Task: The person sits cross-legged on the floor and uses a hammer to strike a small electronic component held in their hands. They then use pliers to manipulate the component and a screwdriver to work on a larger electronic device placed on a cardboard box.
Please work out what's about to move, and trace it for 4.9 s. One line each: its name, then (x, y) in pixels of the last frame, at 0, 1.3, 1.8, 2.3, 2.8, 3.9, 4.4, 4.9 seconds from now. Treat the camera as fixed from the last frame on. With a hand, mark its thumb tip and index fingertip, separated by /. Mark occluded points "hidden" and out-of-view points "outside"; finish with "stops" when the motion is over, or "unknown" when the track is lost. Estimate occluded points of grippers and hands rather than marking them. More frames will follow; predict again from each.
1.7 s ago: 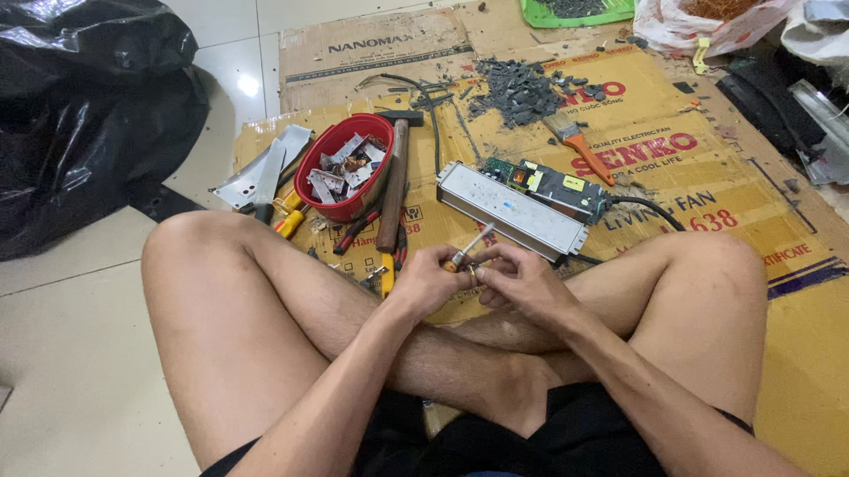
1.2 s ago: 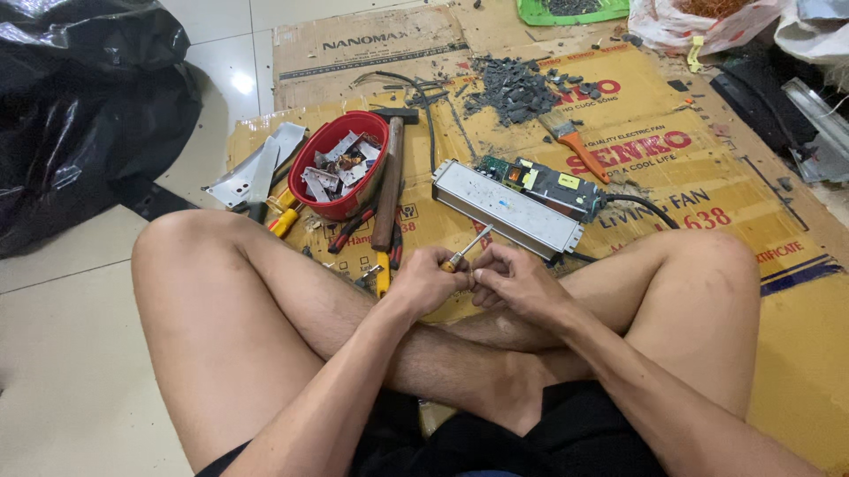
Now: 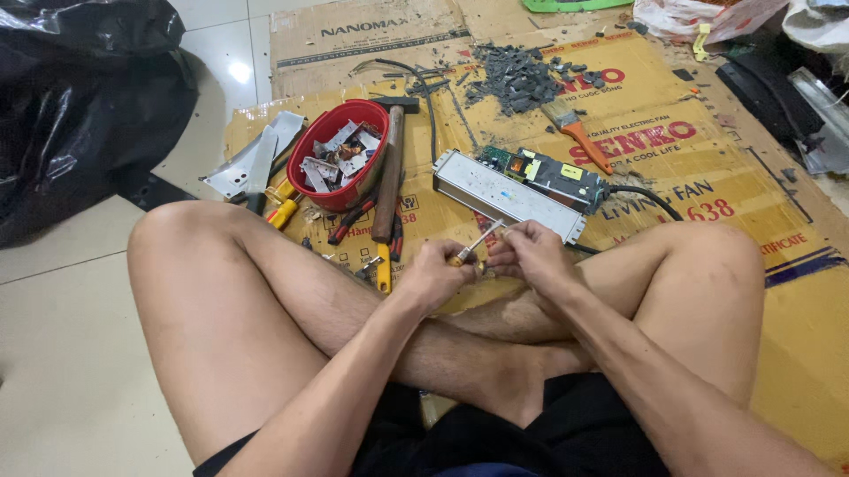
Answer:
small yellow and black electronic component: (480, 266) (470, 256) (467, 258) (472, 249) (491, 229) (503, 221) stops
small screwdriver with amber handle: (472, 246) (454, 257) (454, 266) (453, 272) stops
pliers with red and black handles: (363, 215) (363, 215) (363, 215) (363, 215) (363, 215) (422, 194) (425, 182) (412, 151)
flat metal blade with yellow handle: (383, 257) (383, 257) (383, 257) (383, 257) (383, 257) (383, 257) (417, 242) (459, 222)
left hand: (479, 277)/(478, 265) (452, 271)/(434, 278) (441, 281)/(438, 277) (444, 272)/(454, 269) (406, 240)/(395, 231) (448, 212)/(399, 207) (421, 202)/(396, 195) (408, 198)/(397, 172)
right hand: (505, 233)/(503, 233) (474, 264)/(468, 237) (467, 268)/(471, 259) (476, 248)/(478, 247) (495, 229)/(495, 228) (509, 219)/(500, 220) (523, 212)/(509, 217) (519, 212)/(502, 210)

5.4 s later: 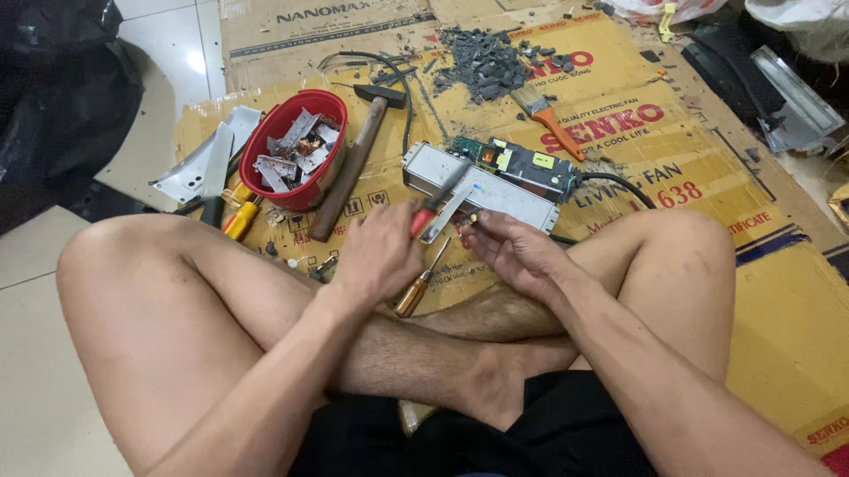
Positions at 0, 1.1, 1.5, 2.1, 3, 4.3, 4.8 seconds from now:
small yellow and black electronic component: (471, 219) (481, 212) stops
pliers with red and black handles: (431, 207) (437, 234) (437, 230) (437, 239) (439, 230) (390, 213) (385, 231)
left hand: (409, 248)/(418, 213) (417, 249)/(421, 243) (408, 247)/(422, 223) (407, 256)/(414, 247) (422, 236)/(432, 216) (386, 232)/(377, 221) (399, 261)/(386, 241)
right hand: (478, 214)/(478, 212) (489, 207)/(487, 206) (494, 201)/(491, 211) (489, 207)/(494, 213) (490, 209)/(486, 200) (491, 212)/(488, 206) (487, 216)/(483, 204)

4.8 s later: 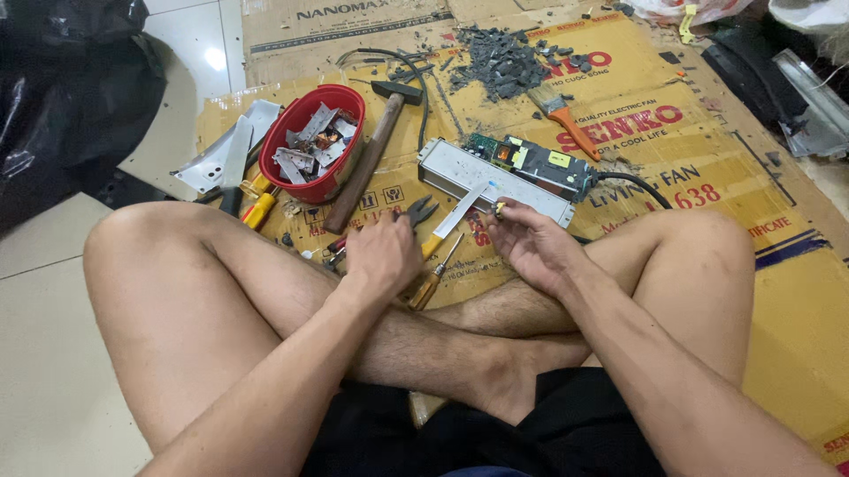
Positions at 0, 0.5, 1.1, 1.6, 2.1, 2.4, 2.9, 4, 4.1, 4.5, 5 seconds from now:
small yellow and black electronic component: (499, 208) (506, 211) (462, 242) (459, 248) (457, 250) (456, 248) (456, 249) (462, 252) (461, 250) stops
left hand: (414, 254)/(402, 235) (403, 262)/(394, 256) (463, 257)/(460, 241) (455, 251)/(453, 246) (453, 254)/(455, 244) (450, 253)/(455, 241) (457, 260)/(458, 245) (457, 243)/(462, 250) (455, 241)/(461, 249) (449, 244)/(450, 240) (452, 253)/(454, 243)
right hand: (503, 212)/(500, 200) (515, 206)/(503, 199) (468, 227)/(465, 229) (462, 247)/(467, 258) (464, 242)/(464, 258) (479, 227)/(475, 244) (460, 250)/(463, 249) (465, 238)/(464, 240) (464, 238)/(464, 239) (456, 253)/(460, 235) (460, 250)/(460, 228)

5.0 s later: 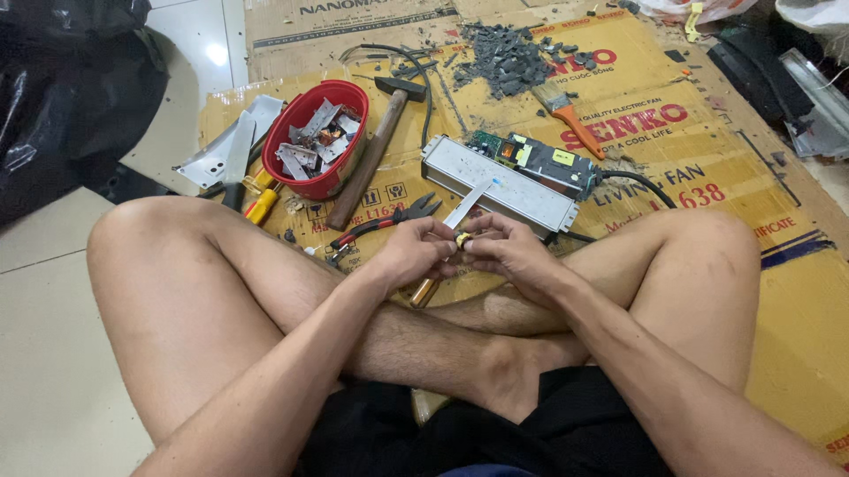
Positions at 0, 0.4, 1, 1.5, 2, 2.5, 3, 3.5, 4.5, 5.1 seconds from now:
small yellow and black electronic component: (463, 241) (520, 193) (528, 193) (531, 192) (473, 237) (465, 237) (467, 240) (464, 238) (462, 242) (468, 249)
small screwdriver with amber handle: (424, 291) (454, 247) (503, 197) (512, 197) hidden hidden hidden hidden hidden hidden
left hand: (454, 250)/(457, 240) (447, 252)/(435, 263) (483, 196)/(480, 205) (488, 192)/(493, 198) (473, 242)/(473, 224) (470, 249)/(464, 229) (466, 253)/(469, 232) (456, 248)/(467, 229) (460, 252)/(462, 230) (465, 260)/(478, 231)
right hand: (463, 247)/(463, 225) (523, 198)/(509, 188) (527, 205)/(528, 183) (531, 202)/(535, 182) (470, 220)/(470, 225) (474, 235)/(475, 234) (474, 240)/(478, 245) (473, 230)/(478, 241) (471, 240)/(472, 245) (472, 245)/(472, 252)

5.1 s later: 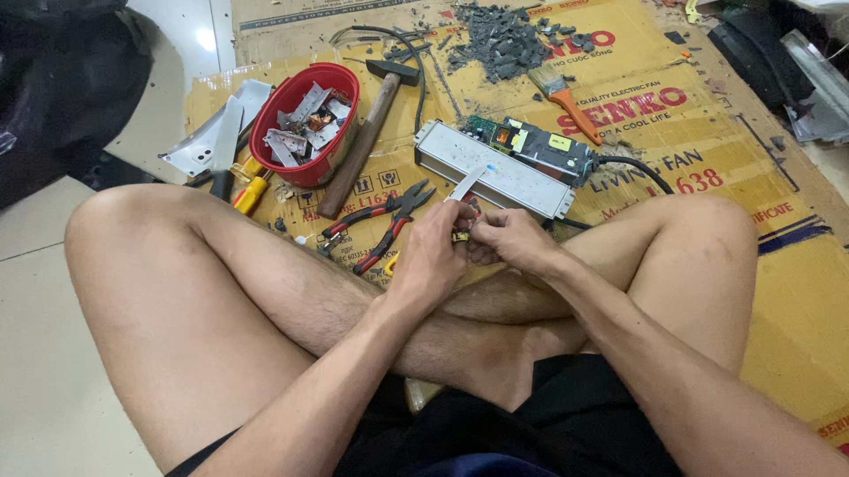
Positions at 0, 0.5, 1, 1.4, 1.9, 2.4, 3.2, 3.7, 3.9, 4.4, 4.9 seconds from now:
small yellow and black electronic component: (462, 236) (460, 228) (458, 232) (461, 230) (451, 238) (457, 234) (511, 171) (512, 165) stops
hammer with wooden handle: (365, 138) (365, 138) (365, 138) (365, 138) (365, 138) (365, 138) (373, 119) (382, 99) (404, 94) (491, 170) (512, 156)
left hand: (459, 247)/(471, 218) (464, 241)/(467, 211) (456, 243)/(462, 216) (466, 244)/(467, 218) (457, 248)/(463, 228) (459, 246)/(463, 229) (366, 179)/(359, 179) (389, 154)/(370, 160) (434, 174)/(400, 175) (494, 210)/(470, 230) (511, 198)/(487, 213)
right hand: (466, 232)/(467, 239) (469, 223)/(470, 228) (466, 232)/(466, 234) (470, 224)/(466, 231) (463, 232)/(462, 241) (461, 221)/(467, 235) (522, 165)/(524, 163) (502, 177)/(510, 161) (499, 181)/(507, 153) (532, 187)/(528, 166) (540, 181)/(532, 163)

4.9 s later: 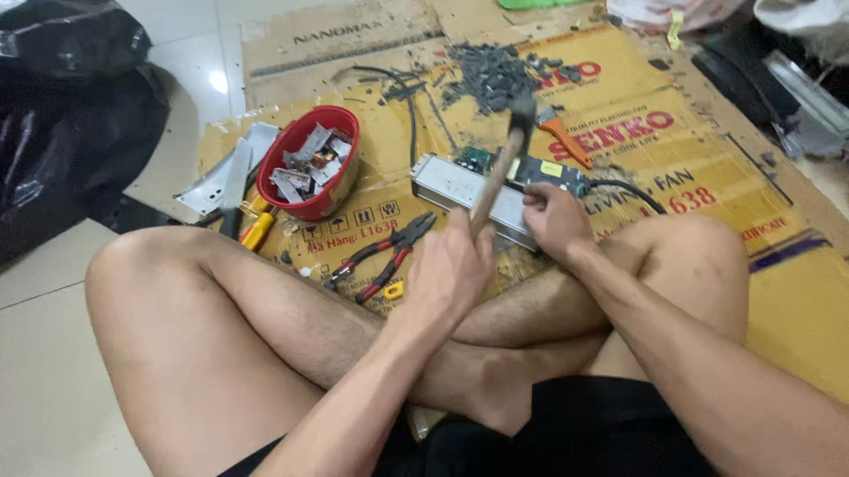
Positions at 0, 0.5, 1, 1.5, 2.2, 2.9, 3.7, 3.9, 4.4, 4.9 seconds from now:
hammer with wooden handle: (490, 192) (420, 204) (421, 214) (442, 214) (455, 204) (454, 190) (431, 208) (443, 212) (439, 202) (446, 219)
left hand: (495, 229)/(476, 243) (434, 231)/(419, 246) (434, 248)/(424, 260) (451, 248)/(437, 262) (461, 238)/(445, 255) (451, 215)/(451, 230) (444, 243)/(431, 258) (454, 245)/(440, 260) (446, 228)/(444, 245) (462, 249)/(448, 263)
right hand: (530, 207)/(522, 190) (466, 307)/(470, 297) (485, 199)/(494, 191) (496, 207)/(499, 189) (493, 203)/(498, 198) (496, 201)/(499, 197) (484, 186)/(493, 178) (489, 199)/(496, 192) stops

